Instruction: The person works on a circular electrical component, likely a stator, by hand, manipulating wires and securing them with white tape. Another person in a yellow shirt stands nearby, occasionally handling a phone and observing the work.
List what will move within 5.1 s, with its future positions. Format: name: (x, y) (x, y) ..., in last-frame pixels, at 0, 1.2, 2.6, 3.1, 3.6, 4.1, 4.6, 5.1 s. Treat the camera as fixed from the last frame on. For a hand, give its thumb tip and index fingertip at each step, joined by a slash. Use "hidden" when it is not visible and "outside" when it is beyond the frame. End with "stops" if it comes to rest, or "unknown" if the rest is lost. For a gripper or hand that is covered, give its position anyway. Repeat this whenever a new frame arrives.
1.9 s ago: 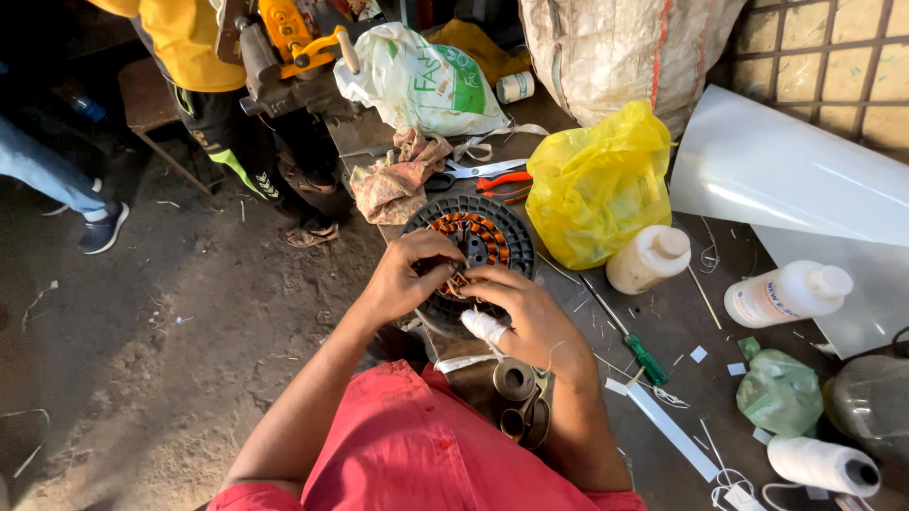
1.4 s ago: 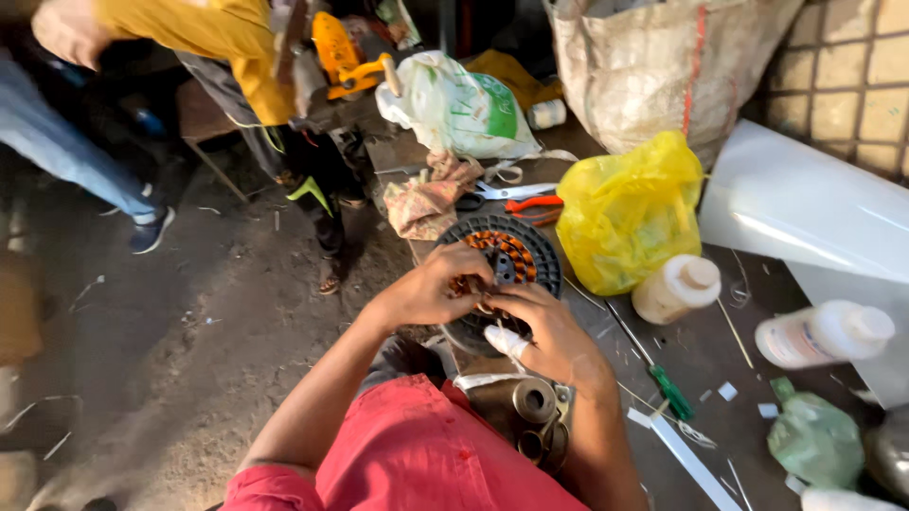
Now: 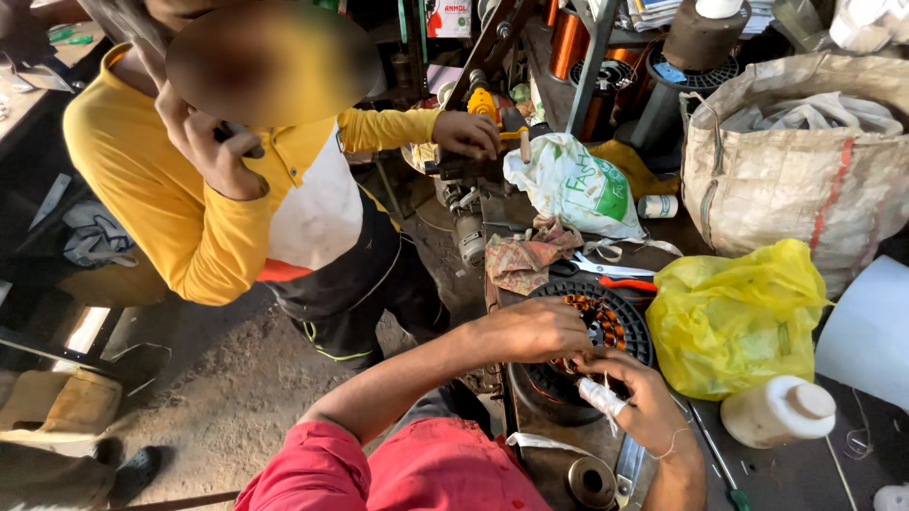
copper lead wires with white sleeves: (579, 361) (573, 362) (586, 367) (591, 364) (607, 363) (620, 375) (604, 358) (599, 367)
left hand: (573, 360)/(585, 350) (577, 351)/(585, 346) (568, 355)/(591, 354) (572, 358)/(593, 355) (585, 357)/(608, 356) (603, 375)/(613, 365) (597, 351)/(603, 341) (590, 364)/(601, 355)
right hand: (586, 393)/(584, 371) (584, 393)/(582, 369) (593, 404)/(588, 377) (592, 404)/(587, 378) (616, 407)/(607, 378) (636, 413)/(630, 386) (614, 412)/(605, 381) (614, 414)/(603, 384)

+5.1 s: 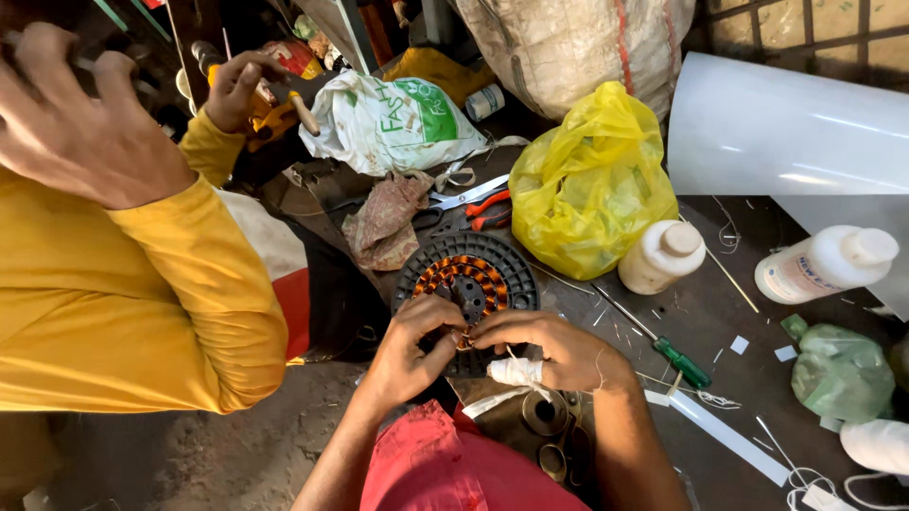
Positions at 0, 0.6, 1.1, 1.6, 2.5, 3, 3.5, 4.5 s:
copper lead wires with white sleeves: (463, 338) (458, 330) (457, 330) (466, 324) (447, 269) (446, 270) (442, 274) (448, 278)
left hand: (454, 341)/(458, 327) (466, 350)/(461, 343) (452, 352)/(453, 338) (472, 351)/(467, 344) (472, 311)/(469, 281) (467, 308)/(466, 286) (463, 311)/(463, 292) (446, 332)/(446, 319)
right hand: (495, 378)/(477, 349) (495, 365)/(479, 341) (486, 364)/(474, 338) (508, 355)/(488, 325) unknown

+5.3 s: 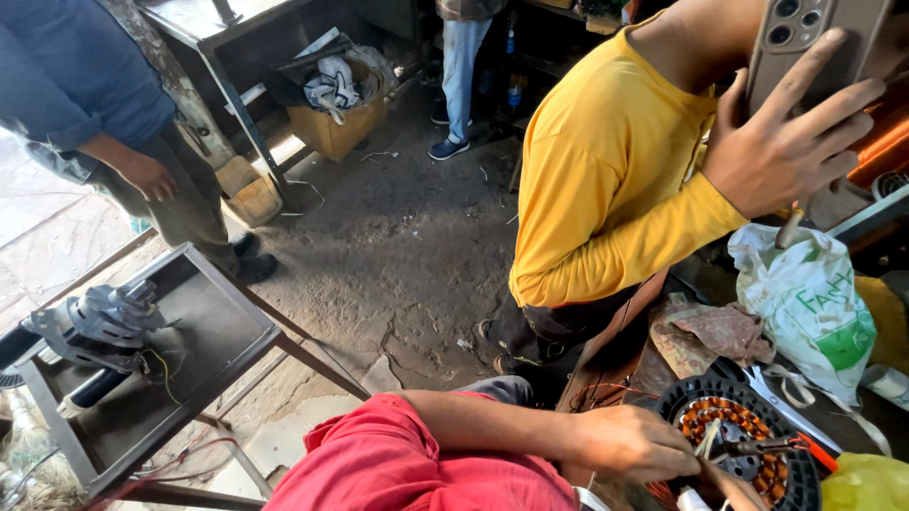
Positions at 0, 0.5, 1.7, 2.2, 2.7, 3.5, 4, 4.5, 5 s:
copper lead wires with white sleeves: (706, 447) (706, 446) (706, 448) (700, 448) (700, 448) (698, 447) (698, 449) (693, 446) (688, 440)
left hand: (669, 476)/(694, 469) (662, 471)/(692, 466) (660, 471)/(692, 471) (659, 469)/(690, 470) (656, 471)/(687, 470) (656, 473)/(683, 467) (658, 470)/(683, 466) (652, 466)/(675, 460) (662, 471)/(664, 464)
right hand: (681, 478)/(693, 450) (682, 480)/(693, 452) (688, 491)/(702, 462) (685, 492)/(701, 464) (683, 497)/(701, 463) (681, 495)/(696, 461) (681, 495)/(697, 462) (677, 494)/(692, 463) (673, 493)/(688, 461)

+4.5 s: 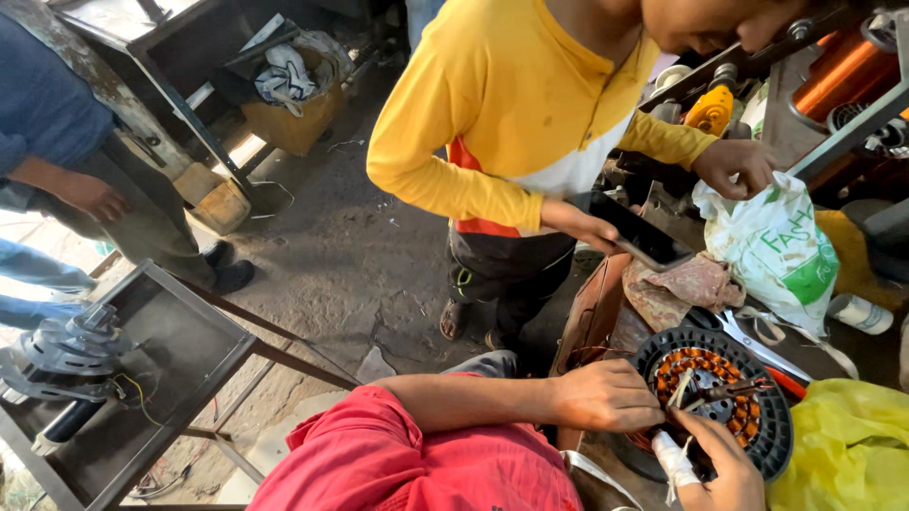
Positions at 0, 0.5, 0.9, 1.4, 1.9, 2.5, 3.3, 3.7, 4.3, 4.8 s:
copper lead wires with white sleeves: (676, 397) (672, 392) (672, 404) (677, 413) (660, 409) (673, 418) (667, 417) (670, 420) (665, 415) (655, 411)
left hand: (638, 423)/(660, 414) (649, 425)/(651, 418) (645, 440)/(656, 426) (643, 432)/(668, 433) (632, 427)/(629, 431) (630, 429)/(663, 430) (638, 427)/(629, 423) (639, 427)/(652, 429) (636, 428)/(629, 432) (624, 415)/(611, 433)
right hand: (666, 445)/(677, 413) (662, 445)/(673, 413) (661, 446)/(676, 422) (660, 456)/(672, 421) (655, 460)/(666, 422) (664, 467)/(671, 432) (660, 466)/(669, 429) stops

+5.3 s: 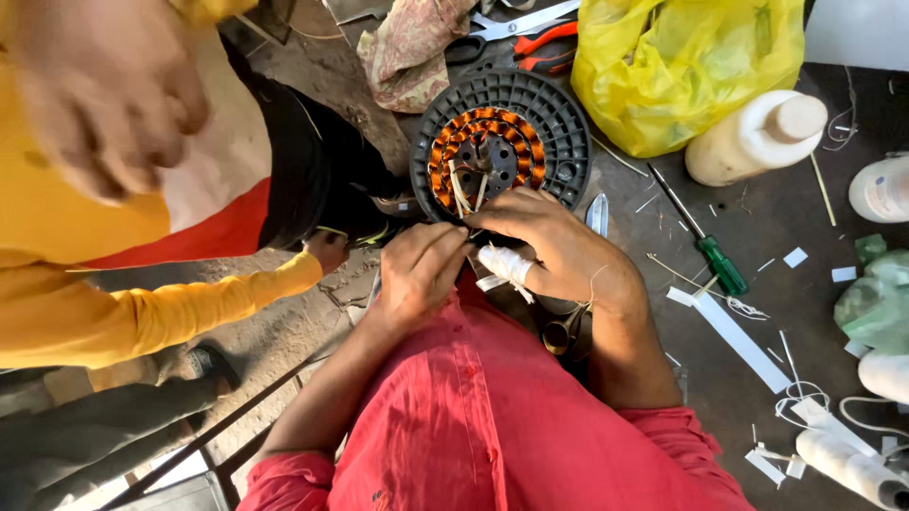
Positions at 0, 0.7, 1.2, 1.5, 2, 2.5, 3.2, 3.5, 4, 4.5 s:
left hand: (466, 246)/(459, 232) (451, 230)/(459, 259) (452, 237)/(455, 234) (458, 238)/(452, 234) (457, 224)/(454, 249) (445, 244)/(457, 234) (456, 234)/(451, 236) (454, 228)/(448, 245) (454, 242)/(444, 227) (458, 233)/(451, 230)

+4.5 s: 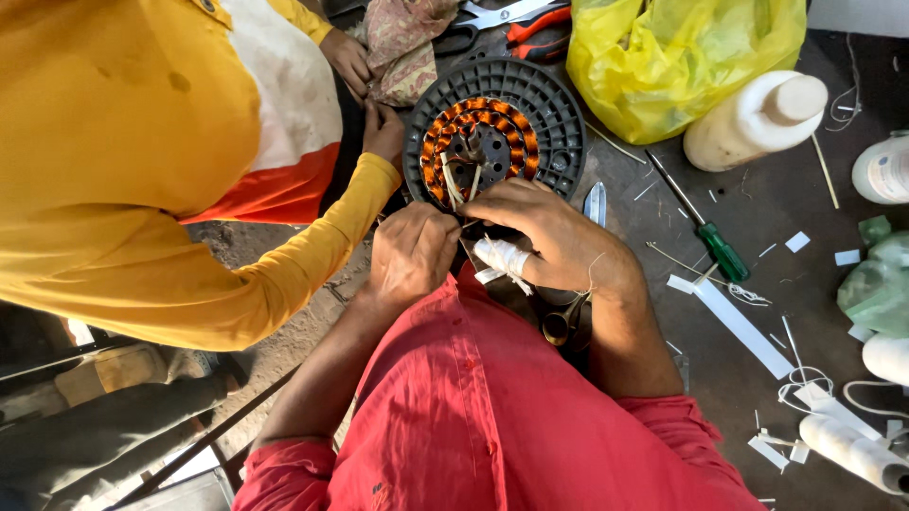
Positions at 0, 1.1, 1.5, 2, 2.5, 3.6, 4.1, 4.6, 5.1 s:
copper lead wires with white sleeves: (456, 199) (464, 198) (464, 199) (464, 198) (466, 195) (474, 188) stops
left hand: (456, 228)/(449, 226) (454, 230)/(460, 223) (464, 226)/(455, 224) (456, 225)/(455, 237) (464, 225)/(464, 217) (484, 216)/(477, 205) (497, 224)/(492, 207) (491, 213)/(486, 211) (486, 209)/(473, 196)
right hand: (483, 254)/(467, 213) (488, 256)/(473, 213) (490, 257)/(474, 213) (494, 258)/(475, 211) (499, 269)/(470, 199) (518, 262)/(495, 188) (523, 258)/(499, 186) (523, 259)/(496, 188) (520, 262)/(494, 193)

